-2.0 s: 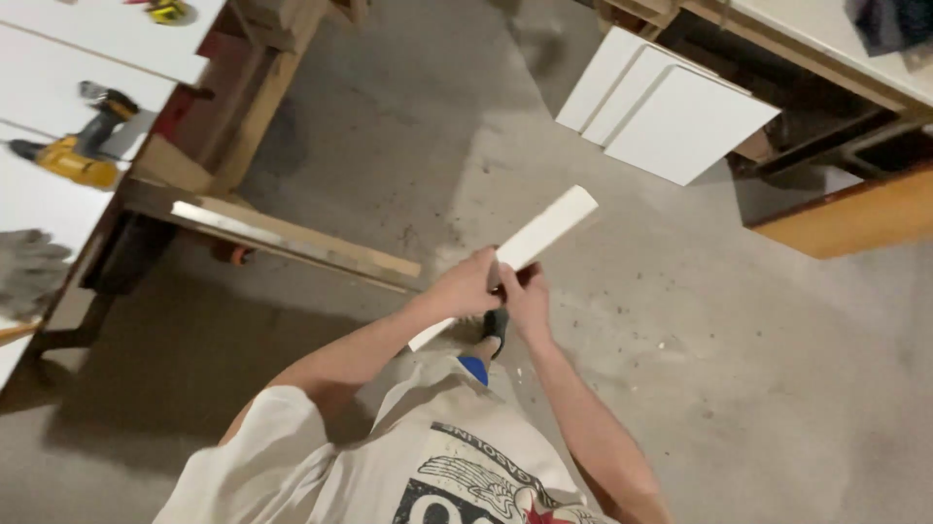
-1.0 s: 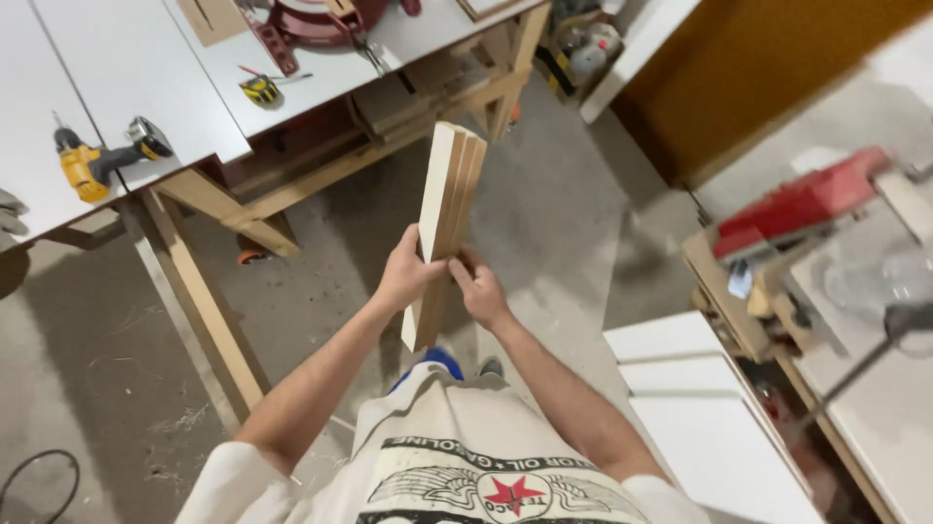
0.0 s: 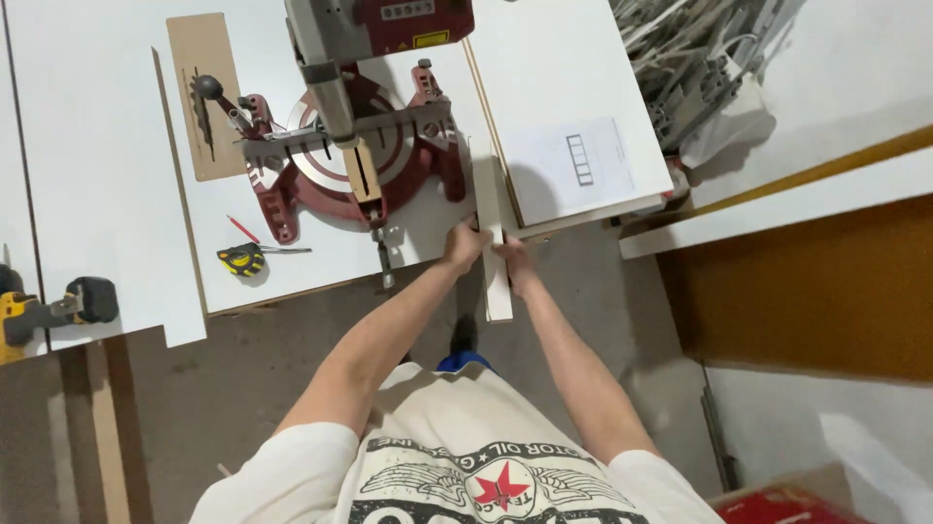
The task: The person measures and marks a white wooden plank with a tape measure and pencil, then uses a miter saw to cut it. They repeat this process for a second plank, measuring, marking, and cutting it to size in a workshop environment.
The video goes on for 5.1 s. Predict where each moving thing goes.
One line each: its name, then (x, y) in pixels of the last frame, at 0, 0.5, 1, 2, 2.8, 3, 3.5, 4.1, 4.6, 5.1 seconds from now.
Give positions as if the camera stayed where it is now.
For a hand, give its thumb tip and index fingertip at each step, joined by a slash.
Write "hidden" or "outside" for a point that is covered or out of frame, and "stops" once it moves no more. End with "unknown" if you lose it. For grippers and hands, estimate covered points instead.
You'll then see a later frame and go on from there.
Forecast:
white wooden plank: (490, 227) (493, 209) (397, 212) (309, 175) (316, 177) (324, 176) (293, 180) (253, 190) stops
stacked white wooden planks: (494, 233) (496, 218) (488, 213) stops
yellow and black tape measure: (242, 259) (242, 259) (242, 259) (243, 267) (430, 172) (432, 165) (424, 159) (377, 167) stops
left hand: (496, 234)/(478, 217) (503, 214)/(480, 205) (389, 222)/(383, 222) (225, 271)/(227, 251) (185, 189)/(180, 186) (195, 186)/(187, 182) (260, 197)/(262, 178) (223, 206)/(225, 185) (248, 239)/(252, 231) (255, 248)/(250, 242)
right hand: (492, 241)/(490, 231) (489, 237)/(507, 229) (455, 244)/(449, 221) (246, 288)/(233, 246) (410, 171)/(414, 163) (404, 166)/(412, 158) (400, 164)/(406, 147) (351, 170)/(364, 125) (360, 182)/(382, 141) (361, 173)/(374, 149)

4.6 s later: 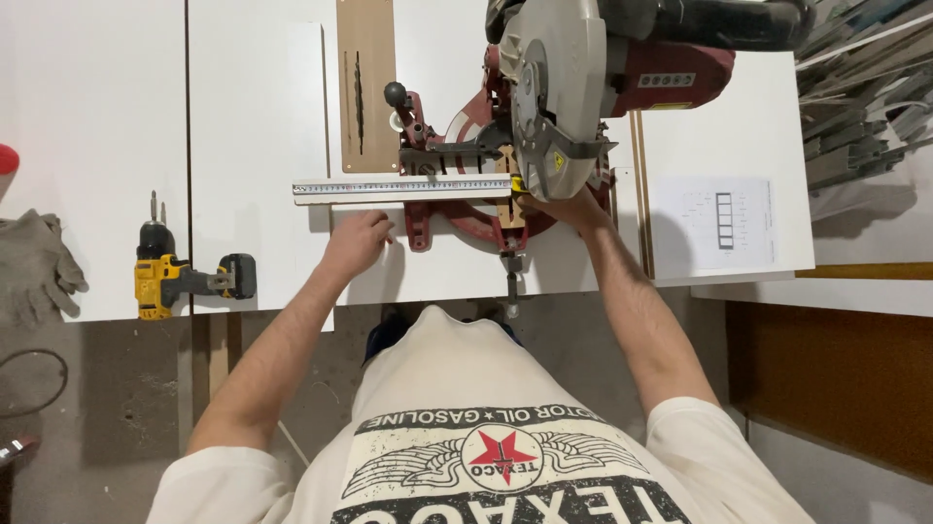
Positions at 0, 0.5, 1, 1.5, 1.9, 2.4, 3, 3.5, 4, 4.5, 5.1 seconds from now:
yellow and black tape measure: (520, 185) (520, 181) (517, 183) (517, 183) (517, 183) (517, 183) (517, 183) (517, 183) (514, 180) (517, 190) (445, 272)
red pencil: (389, 237) (392, 232) (489, 231) (508, 196) (506, 191) (503, 189) (501, 187) (503, 188) hidden hidden (461, 271)
left hand: (385, 235)/(390, 228) (387, 243)/(382, 236) (470, 243)/(465, 229) (471, 188)/(473, 181) (472, 187)/(474, 182) (474, 187)/(474, 183) (474, 186)/(473, 183) (476, 187)/(473, 183) (474, 184)/(471, 180) (468, 204)/(469, 183) (449, 209)/(450, 198)
right hand: (516, 206)/(541, 164) (520, 197)/(541, 177) (484, 222)/(475, 230) (492, 189)/(493, 184) (491, 189)/(492, 183) (488, 186)/(488, 182) (490, 186)/(489, 182) (490, 186)/(488, 182) (522, 187)/(526, 180) (517, 200)/(517, 188) (444, 282)/(450, 258)

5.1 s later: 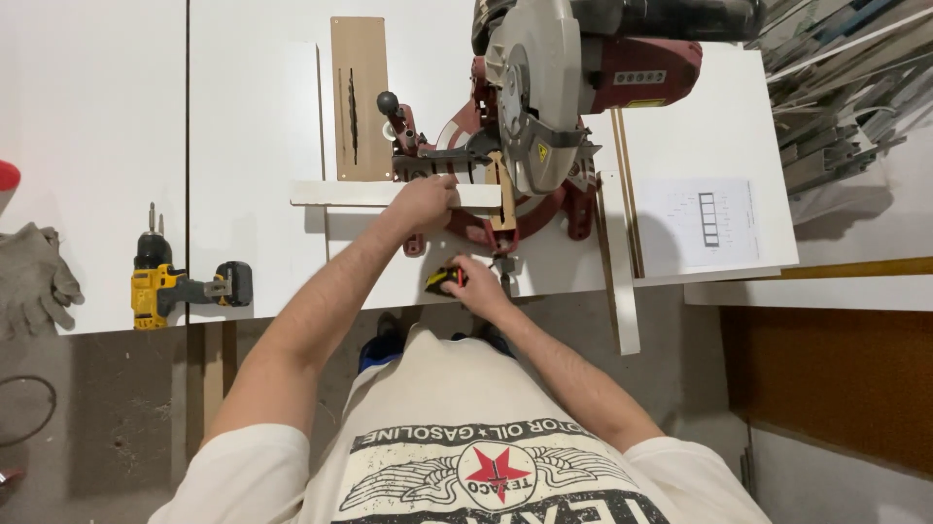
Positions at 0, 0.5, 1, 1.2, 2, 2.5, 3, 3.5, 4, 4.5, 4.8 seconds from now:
white wooden plank: (395, 195) (400, 194) (414, 178) stops
yellow and black tape measure: (443, 279) (413, 277) stops
red pencil: (459, 277) (446, 263) (432, 250) stops
red and gray miter saw: (534, 111) (534, 111) (540, 109) (541, 115) (541, 169) stops
left hand: (446, 216)/(446, 206) (448, 199)/(459, 190) (456, 182)/(465, 175) (449, 191)/(463, 173) (468, 188)/(472, 178) (469, 187)/(473, 176) (463, 186)/(468, 175) stops
right hand: (443, 287)/(448, 264) (415, 277)/(431, 260) (646, 54)/(651, 33) (626, 85)/(637, 59) (595, 231)/(597, 200) (598, 230)/(594, 202) (602, 230)/(598, 204) (601, 228)/(598, 204) (602, 233)/(596, 203) (614, 214)/(607, 188) (607, 232)/(604, 201)

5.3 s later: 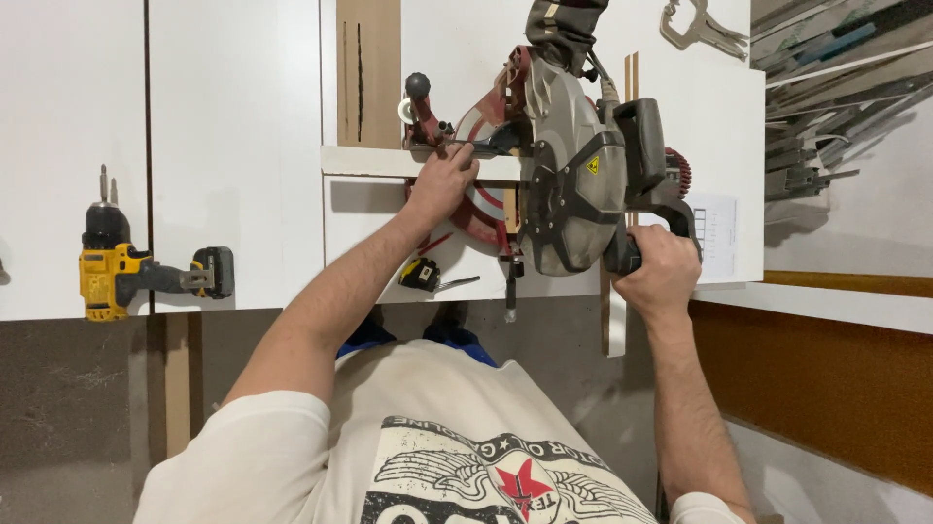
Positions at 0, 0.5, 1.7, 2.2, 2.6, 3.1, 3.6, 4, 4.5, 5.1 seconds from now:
white wooden plank: (423, 164) (422, 165) (418, 226) (363, 237) (298, 260) (337, 273) (158, 207) (249, 228) (152, 236) (113, 256)
yellow and black tape measure: (420, 275) (420, 275) (420, 275) (420, 275) (409, 278) (379, 306) (462, 329) (386, 296) (396, 327) (398, 332)
red and gray miter saw: (569, 178) (562, 180) (569, 127) stops
left hand: (468, 175)/(477, 166) (468, 174)/(475, 165) (450, 245)/(464, 239) (341, 258)/(348, 237) (327, 270)/(323, 254) (372, 315)/(362, 274) (205, 207)/(196, 201) (230, 247)/(293, 222) (96, 258)/(184, 205) (60, 289)/(153, 221)
right hand: (618, 254)/(629, 235) (604, 267)/(607, 247) (565, 256)/(578, 235) (432, 290)/(428, 285) (418, 294)/(411, 256) (360, 323)/(374, 289) (449, 338)/(443, 316) (374, 301)/(370, 277) (385, 333)/(377, 309) (385, 338)/(379, 314)

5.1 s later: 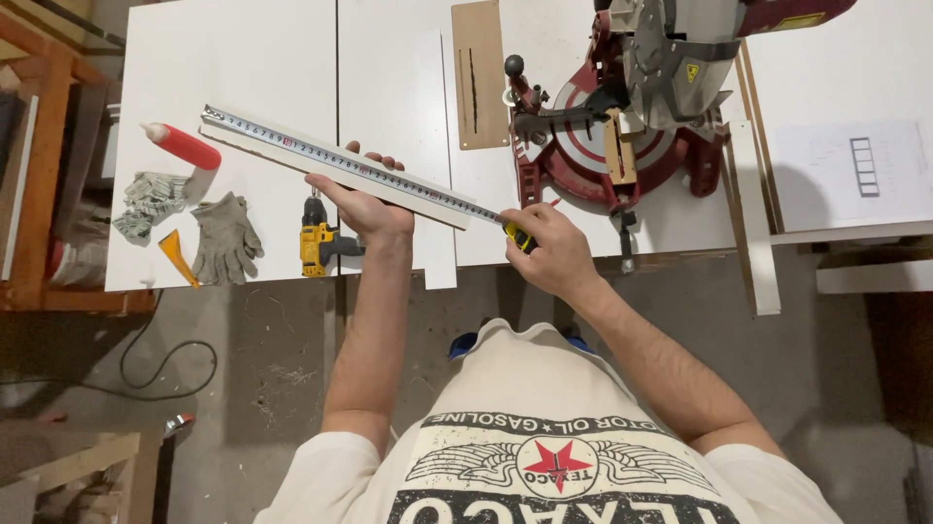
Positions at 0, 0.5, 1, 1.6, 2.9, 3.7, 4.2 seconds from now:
white wooden plank: (334, 167) (396, 230) (218, 331) (101, 262) (464, 274) stops
yellow and black tape measure: (519, 236) (534, 237) (498, 257) (474, 237) (479, 224) stops
red pencil: (554, 202) (554, 202) (554, 202) (554, 202) (556, 208) (479, 255) (479, 260)
left hand: (309, 183)/(354, 148) (427, 237)/(395, 231) (242, 337)/(215, 343) (122, 264)/(90, 265) (467, 276)/(462, 280) (457, 263)/(463, 280) (456, 265)/(461, 282)
right hand: (508, 240)/(501, 214) (522, 248)/(528, 209) (495, 265)/(494, 250) (475, 244)/(483, 230) (556, 211)/(552, 203) (469, 257)/(466, 255) (469, 256)/(465, 257)

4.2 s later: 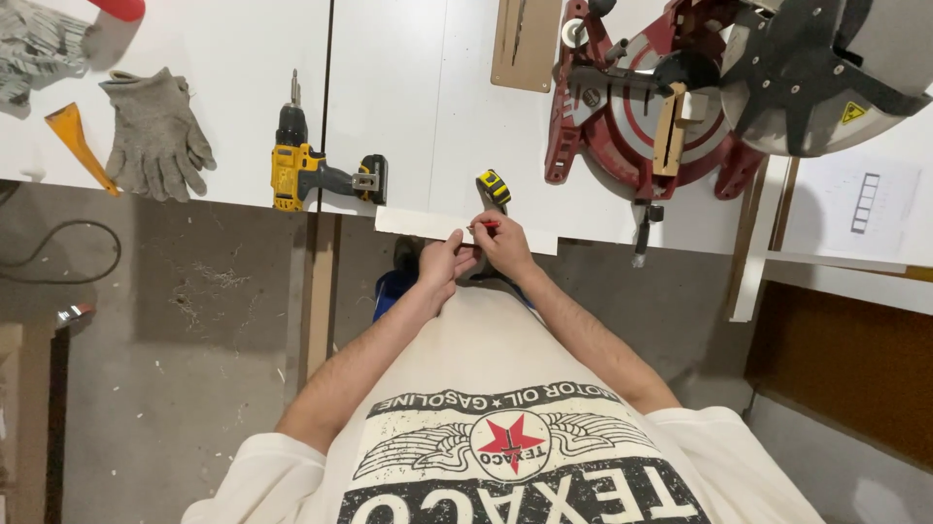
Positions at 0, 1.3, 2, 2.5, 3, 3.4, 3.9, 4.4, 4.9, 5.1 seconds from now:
white wooden plank: (465, 230) (343, 180) outside outside outside outside hidden hidden hidden hidden
red pencil: (485, 229) (430, 195) (411, 241) (393, 241) (407, 258) (430, 245) (491, 242) (552, 273) (731, 326) (775, 320)
left hand: (459, 230)/(456, 243) (401, 212)/(371, 205) outside (13, 63)/outside (22, 137)/(11, 120) (74, 158)/(57, 144) unknown
right hand: (476, 223)/(472, 223) (413, 255)/(415, 205) (399, 262)/(395, 247) (380, 257)/(376, 246) (404, 247)/(404, 256) (411, 241)/(416, 249) (478, 239)/(477, 243) (540, 267)/(539, 277) (727, 319)/(714, 323) (777, 315)/(760, 320)

